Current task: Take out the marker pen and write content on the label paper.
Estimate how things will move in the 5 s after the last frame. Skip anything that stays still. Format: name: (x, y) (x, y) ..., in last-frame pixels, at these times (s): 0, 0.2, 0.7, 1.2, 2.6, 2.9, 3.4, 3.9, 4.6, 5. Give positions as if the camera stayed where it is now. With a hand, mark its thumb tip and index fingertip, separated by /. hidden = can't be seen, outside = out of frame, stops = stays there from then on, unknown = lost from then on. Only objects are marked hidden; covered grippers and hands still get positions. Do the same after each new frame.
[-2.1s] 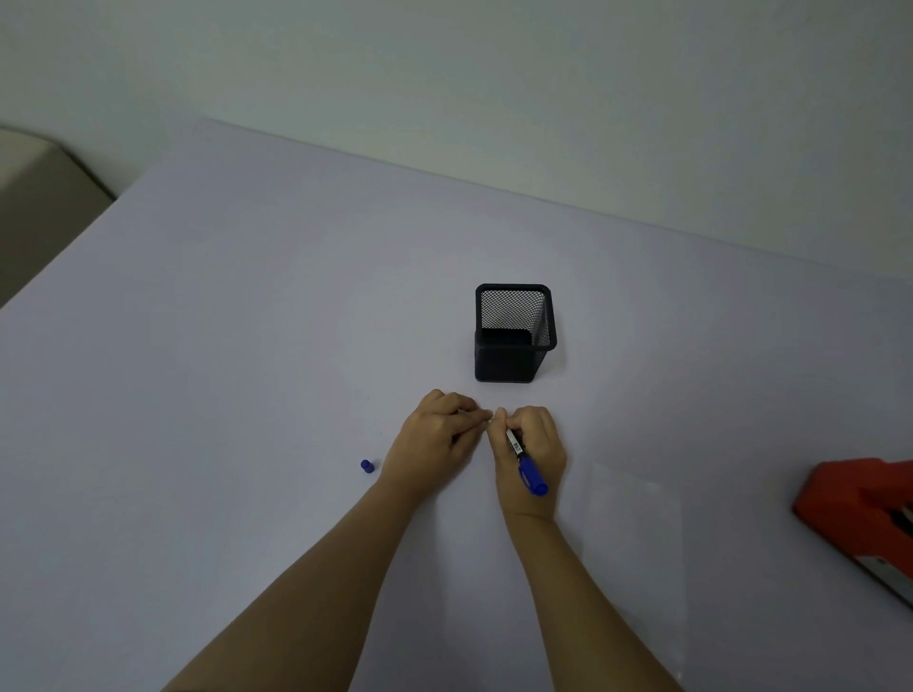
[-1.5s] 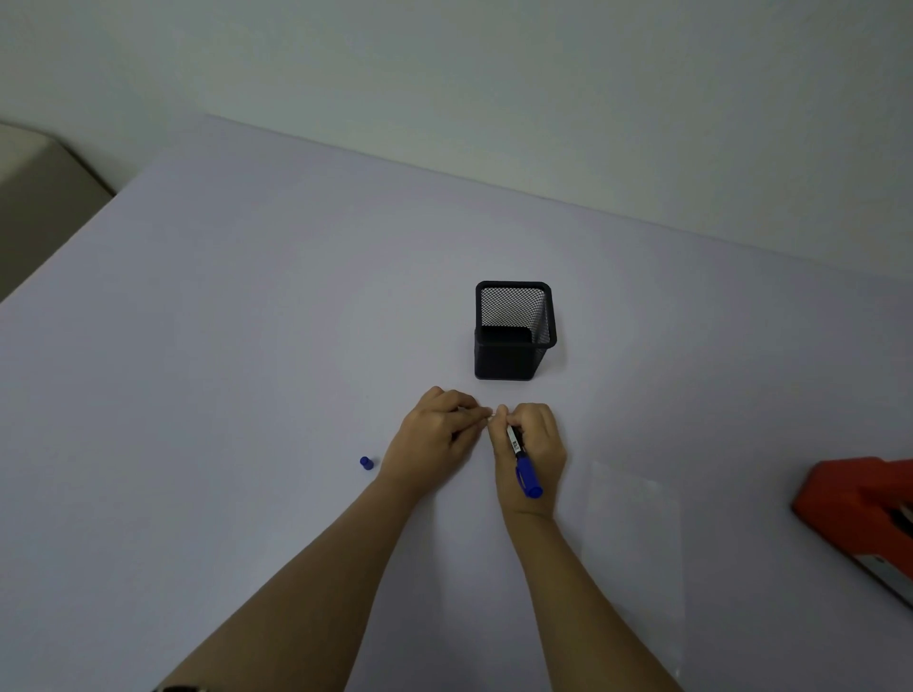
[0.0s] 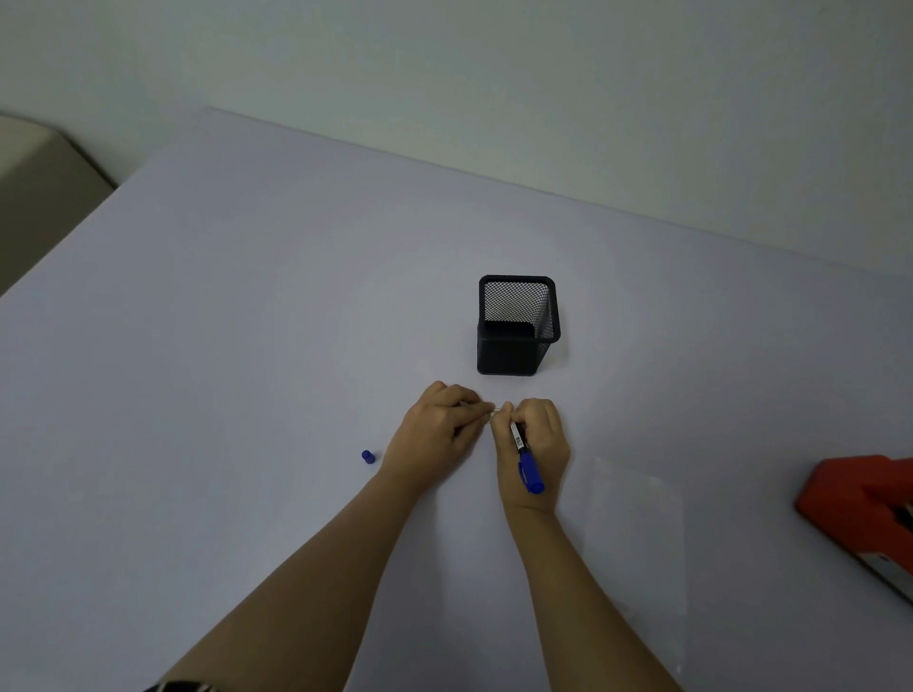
blue marker pen: (524, 454) (525, 452) (527, 453) (527, 452) (523, 451) (535, 447) (667, 457) (708, 529) (711, 507) (698, 522)
small blue pen cap: (368, 457) (368, 457) (368, 457) (368, 457) (368, 457) (368, 457) (368, 457) (368, 457) (495, 450) (546, 492)
left hand: (483, 412)/(488, 405) (482, 411)/(488, 404) (482, 412)/(488, 404) (482, 412)/(488, 404) (479, 412)/(487, 405) (481, 414)/(487, 407) (481, 410)/(485, 405) (469, 400)/(477, 396) (474, 450)/(493, 436) (521, 474)/(546, 470)
right hand: (510, 405)/(510, 427) (513, 406)/(512, 429) (515, 408)/(515, 431) (512, 407)/(512, 430) (505, 411)/(507, 436) (519, 407)/(517, 433) (636, 403)/(618, 424) (701, 480)/(664, 491) (694, 457)/(665, 469) (682, 467)/(651, 472)

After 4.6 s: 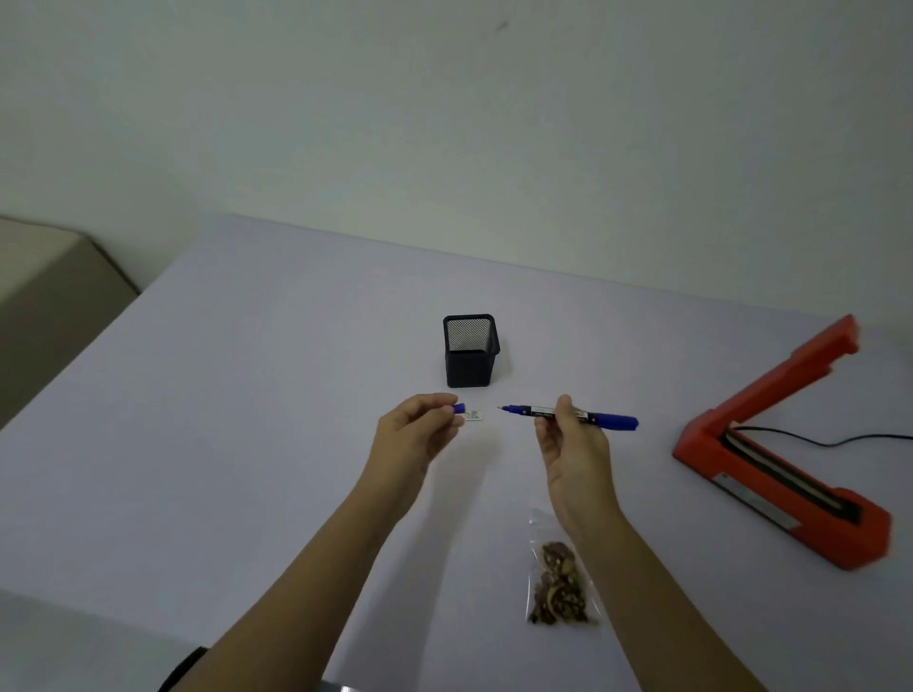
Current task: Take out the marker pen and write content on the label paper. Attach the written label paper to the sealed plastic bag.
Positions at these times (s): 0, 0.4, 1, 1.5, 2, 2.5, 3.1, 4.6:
blue marker pen: (569, 415) (559, 417) (539, 412) (530, 394) (514, 315) (467, 338) (476, 338) (476, 338)
small blue pen cap: (458, 408) (484, 415) (476, 416) (474, 403) (473, 329) hidden hidden hidden
small white written label: (471, 415) (471, 415) (471, 415) (471, 415) (471, 415) (471, 415) (471, 415) (483, 395)
left hand: (446, 411)/(456, 401) (471, 410)/(483, 404) (466, 411)/(484, 412) (466, 393)/(482, 401) (435, 323)/(434, 342) (442, 334)/(445, 345) (424, 340)/(421, 334) (472, 392)/(472, 387)
right hand: (564, 396)/(550, 404) (553, 397)/(540, 404) (518, 398)/(514, 402) (515, 378)/(509, 381) (542, 292)/(537, 296) (466, 318)/(471, 319) (519, 318)/(534, 309) (493, 398)/(488, 394)

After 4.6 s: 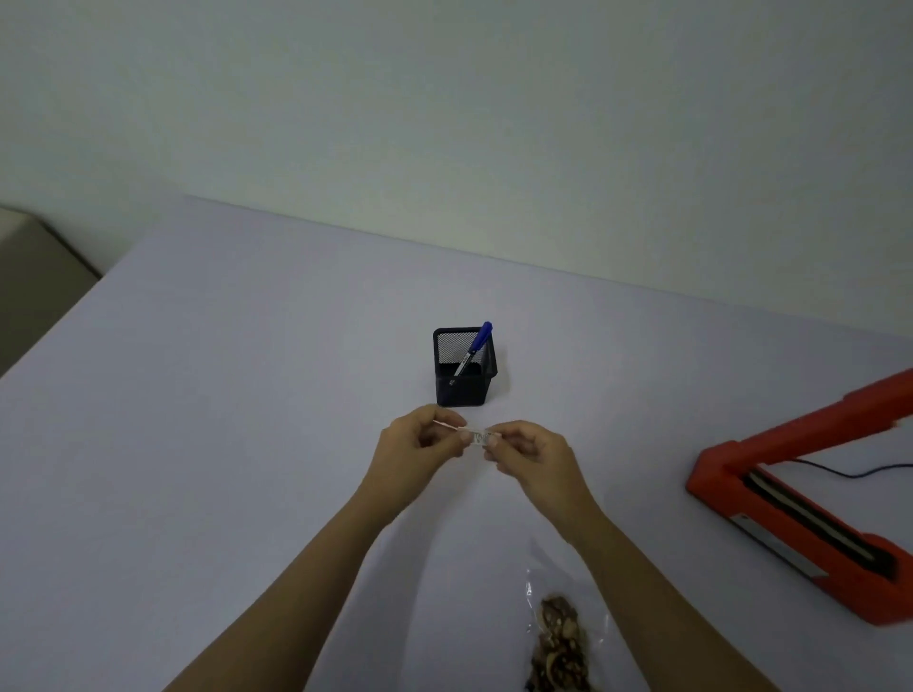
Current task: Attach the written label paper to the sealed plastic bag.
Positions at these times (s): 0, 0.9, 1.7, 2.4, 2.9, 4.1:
small white written label: (478, 437) (562, 494) (566, 498) (566, 509) (562, 510) (371, 480)
white label backing strip: hidden hidden hidden hidden (607, 528) (411, 507)
left hand: (465, 432)/(465, 426) (537, 515)/(540, 471) (533, 504)/(550, 488) (526, 510)/(553, 519) (513, 505)/(542, 508) (341, 486)/(347, 474)
right hand: (489, 439)/(484, 434) (600, 510)/(592, 491) (597, 511)/(591, 489) (604, 518)/(594, 498) (624, 515)/(577, 501) (434, 490)/(434, 490)

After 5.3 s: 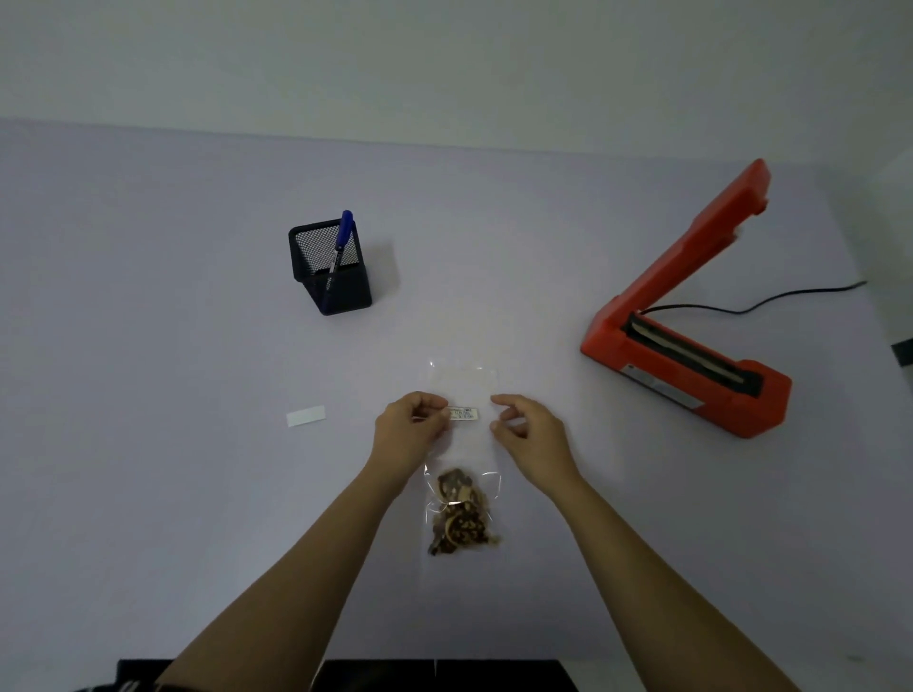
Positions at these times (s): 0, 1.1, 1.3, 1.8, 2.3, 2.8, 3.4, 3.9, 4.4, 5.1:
left hand: (445, 411)/(447, 406) (443, 411)/(448, 404) (443, 409)/(445, 401) (476, 434)/(467, 409) (458, 430)/(456, 408) (443, 426)/(432, 402) (449, 405)/(410, 382) (445, 400)/(413, 379) (446, 399)/(414, 380) (429, 403)/(403, 392)
right hand: (497, 423)/(493, 398) (481, 410)/(492, 400) (481, 411)/(490, 400) (482, 411)/(491, 401) (480, 411)/(489, 402) (479, 412)/(489, 401) (465, 408)/(485, 404) (471, 404)/(485, 405) (474, 404)/(487, 403) (493, 402)/(509, 393)

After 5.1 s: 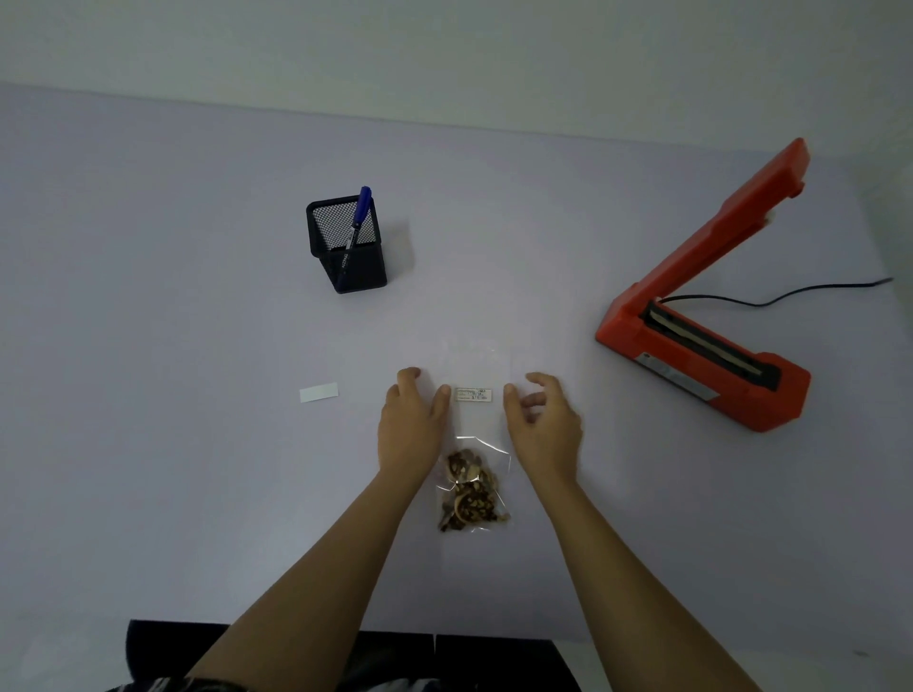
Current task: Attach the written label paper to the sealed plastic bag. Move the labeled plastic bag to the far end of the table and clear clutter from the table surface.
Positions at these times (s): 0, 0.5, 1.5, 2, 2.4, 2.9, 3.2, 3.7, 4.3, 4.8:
blue marker pen: (354, 231) (354, 231) (354, 231) (354, 231) (354, 231) (354, 231) (358, 218) (396, 110) (420, 94) (412, 106)
small white written label: (474, 394) (478, 387) (487, 170) stops
clear plastic bag of dried herbs: (474, 448) (468, 438) (481, 225) (477, 223) (476, 207) stops
black mesh pen holder: (347, 244) (347, 244) (347, 244) (347, 244) (347, 244) (353, 242) (355, 238) (391, 143) (415, 128) (421, 125)
left hand: (444, 383)/(418, 372) (438, 397)/(436, 394) (454, 174)/(452, 179) (452, 166)/(446, 178) (424, 136)/(415, 115) (378, 239)/(294, 218) (385, 230)/(321, 218) (414, 119)/(369, 109) (440, 105)/(391, 96) (375, 195)/(314, 158)
right hand: (509, 385)/(525, 376) (458, 496)/(505, 428) (483, 228)/(513, 199) (480, 216)/(512, 194) (450, 216)/(470, 185) (396, 336)/(416, 300) (394, 334)/(415, 295) (383, 253)/(406, 219) (385, 264)/(408, 238) (353, 303)/(379, 273)

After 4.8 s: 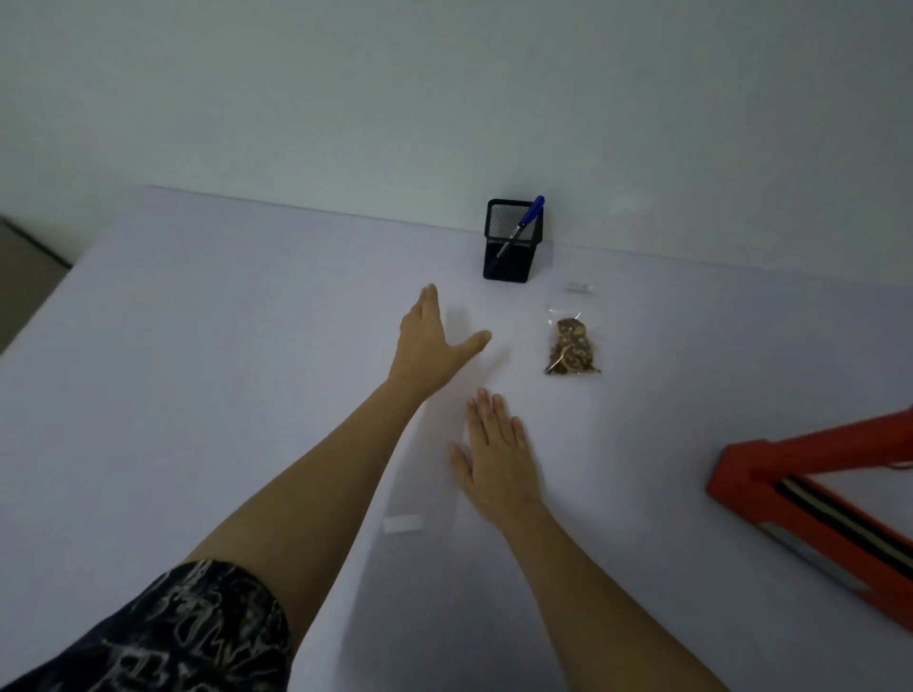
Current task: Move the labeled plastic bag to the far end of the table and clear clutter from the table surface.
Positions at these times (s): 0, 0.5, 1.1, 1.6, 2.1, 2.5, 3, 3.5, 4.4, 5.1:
white label backing strip: (404, 524) (404, 524) (409, 526) outside outside outside outside hidden hidden hidden
left hand: (487, 330)/(427, 285) (402, 546)/(382, 484) (390, 540)/(382, 548) outside outside outside outside outside outside outside/(523, 625)
right hand: (453, 437)/(475, 397) (414, 571)/(452, 520) (412, 583)/(452, 521) outside/(228, 640) outside outside/(235, 691) (266, 681)/(288, 647) (277, 673)/(289, 661) outside outside

